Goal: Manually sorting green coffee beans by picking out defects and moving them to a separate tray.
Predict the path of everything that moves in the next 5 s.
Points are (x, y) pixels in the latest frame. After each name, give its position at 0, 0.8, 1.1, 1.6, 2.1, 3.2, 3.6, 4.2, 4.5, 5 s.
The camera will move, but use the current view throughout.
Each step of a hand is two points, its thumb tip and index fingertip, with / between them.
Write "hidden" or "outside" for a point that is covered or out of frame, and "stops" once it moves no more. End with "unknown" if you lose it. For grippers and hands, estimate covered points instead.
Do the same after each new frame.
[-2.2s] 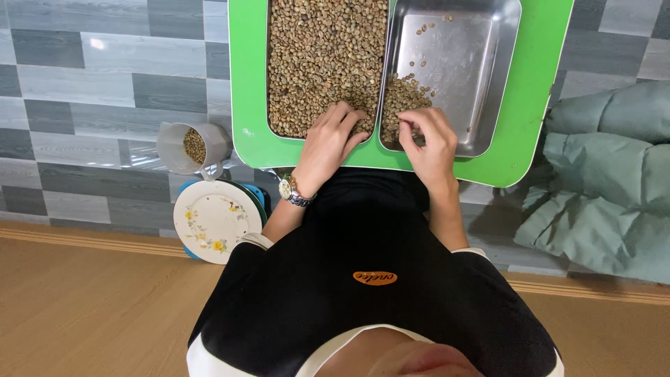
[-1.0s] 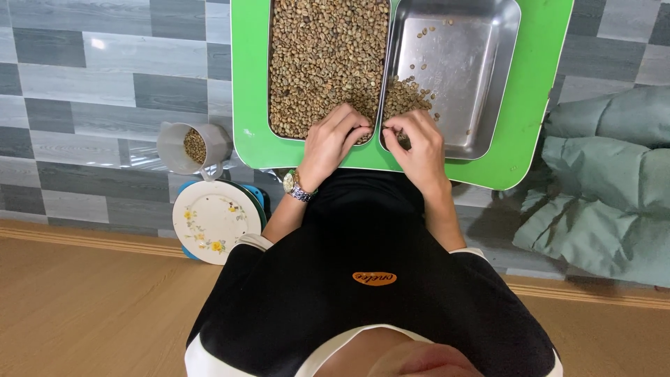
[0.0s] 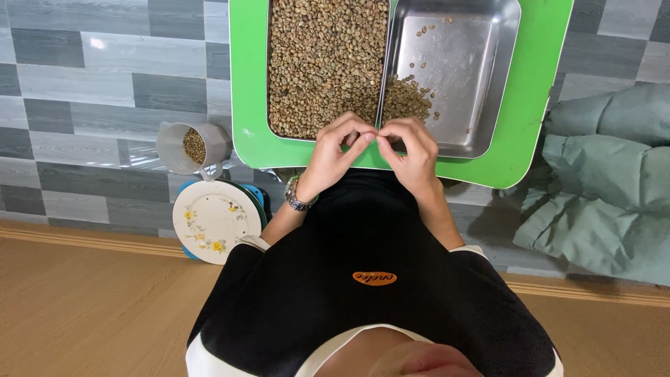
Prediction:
green coffee bean: hidden hidden hidden (369, 136) (389, 127) hidden hidden hidden hidden hidden
left hand: (372, 134)/(377, 132) (355, 126)/(349, 124) (360, 127)/(353, 125) (375, 140)/(365, 131) (355, 132)/(350, 119) (356, 127)/(349, 123) (353, 124)/(350, 121) (356, 125)/(349, 123) (355, 125)/(347, 124) (370, 135)/(362, 133)
right hand: (379, 132)/(380, 133) (404, 120)/(408, 123) (395, 124)/(399, 126) (372, 136)/(368, 134) (394, 125)/(392, 126) (400, 122)/(399, 124) (399, 123)/(398, 125) (397, 123)/(396, 126) (396, 123)/(396, 126) (375, 134)/(372, 132)

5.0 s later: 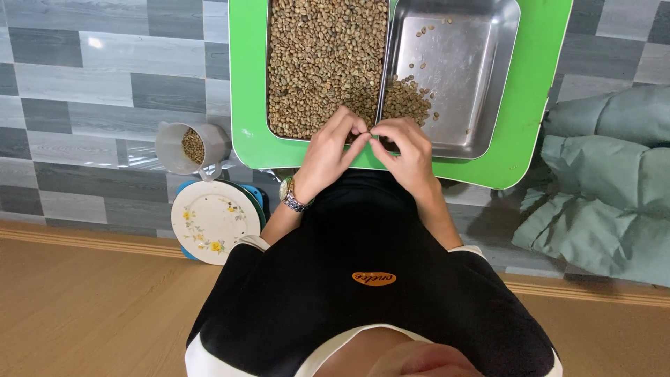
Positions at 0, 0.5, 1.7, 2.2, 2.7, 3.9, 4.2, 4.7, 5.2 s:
left hand: (370, 134)/(363, 132) (370, 137)/(368, 137) (351, 122)/(342, 121) (355, 126)/(343, 125) (375, 139)/(368, 139) (341, 136)/(329, 129) (342, 136)/(333, 130) (344, 132)/(336, 129) (368, 141)/(362, 140)
right hand: (375, 133)/(372, 132) (375, 133)/(373, 134) (403, 123)/(406, 127) (391, 126)/(394, 130) (375, 133)/(375, 131) (398, 124)/(403, 127) (400, 124)/(405, 128) (399, 125)/(405, 129) (371, 140)/(371, 136)

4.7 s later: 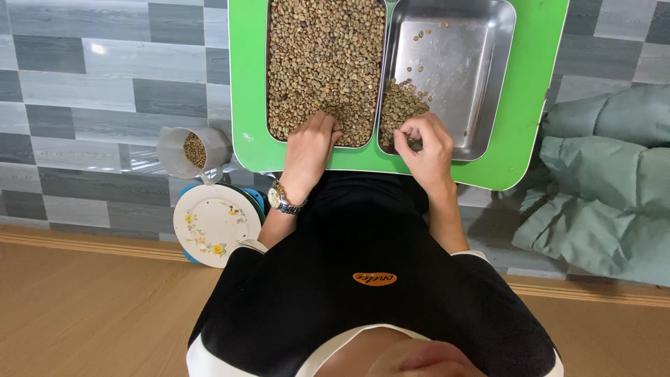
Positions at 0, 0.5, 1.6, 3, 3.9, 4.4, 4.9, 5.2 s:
left hand: (343, 135)/(335, 131) (366, 143)/(361, 142) (336, 139)/(327, 131) (367, 143)/(366, 143) (348, 130)/(341, 118) (347, 127)/(340, 127) (362, 135)/(354, 137) (368, 138)/(359, 144)
right hand: (398, 127)/(403, 131) (369, 142)/(370, 138) (393, 126)/(398, 131) (370, 141)/(369, 138) (393, 129)/(401, 131) (394, 129)/(402, 133) (370, 138)/(374, 129) (367, 138)/(368, 135)

